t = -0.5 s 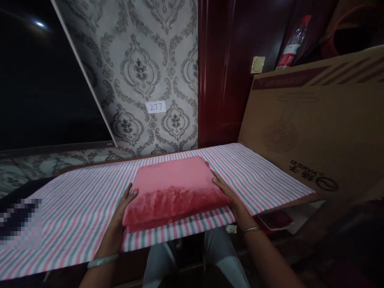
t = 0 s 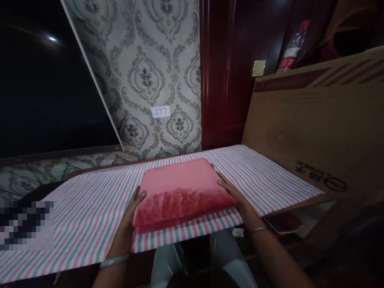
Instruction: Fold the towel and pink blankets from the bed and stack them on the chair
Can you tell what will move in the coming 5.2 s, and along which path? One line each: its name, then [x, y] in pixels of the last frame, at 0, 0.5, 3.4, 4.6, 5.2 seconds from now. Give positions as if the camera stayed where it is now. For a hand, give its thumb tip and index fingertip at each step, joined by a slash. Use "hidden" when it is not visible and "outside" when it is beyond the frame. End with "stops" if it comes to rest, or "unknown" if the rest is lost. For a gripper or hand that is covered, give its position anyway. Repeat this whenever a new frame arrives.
folded pink fleece blanket: [182, 194] [179, 191] outside hidden hidden
left hand: [147, 192]/[139, 186] [150, 190]/[134, 180] unknown
right hand: [218, 180]/[214, 172] [210, 172]/[206, 159] unknown

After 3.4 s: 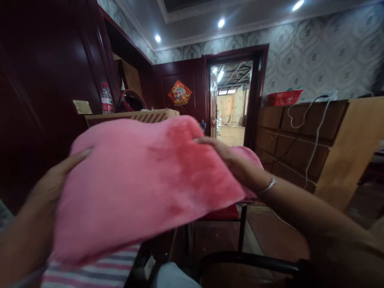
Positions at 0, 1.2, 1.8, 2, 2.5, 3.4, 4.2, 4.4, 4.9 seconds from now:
folded pink fleece blanket: [144, 182] [231, 160] [230, 166] [230, 165] [230, 161] stops

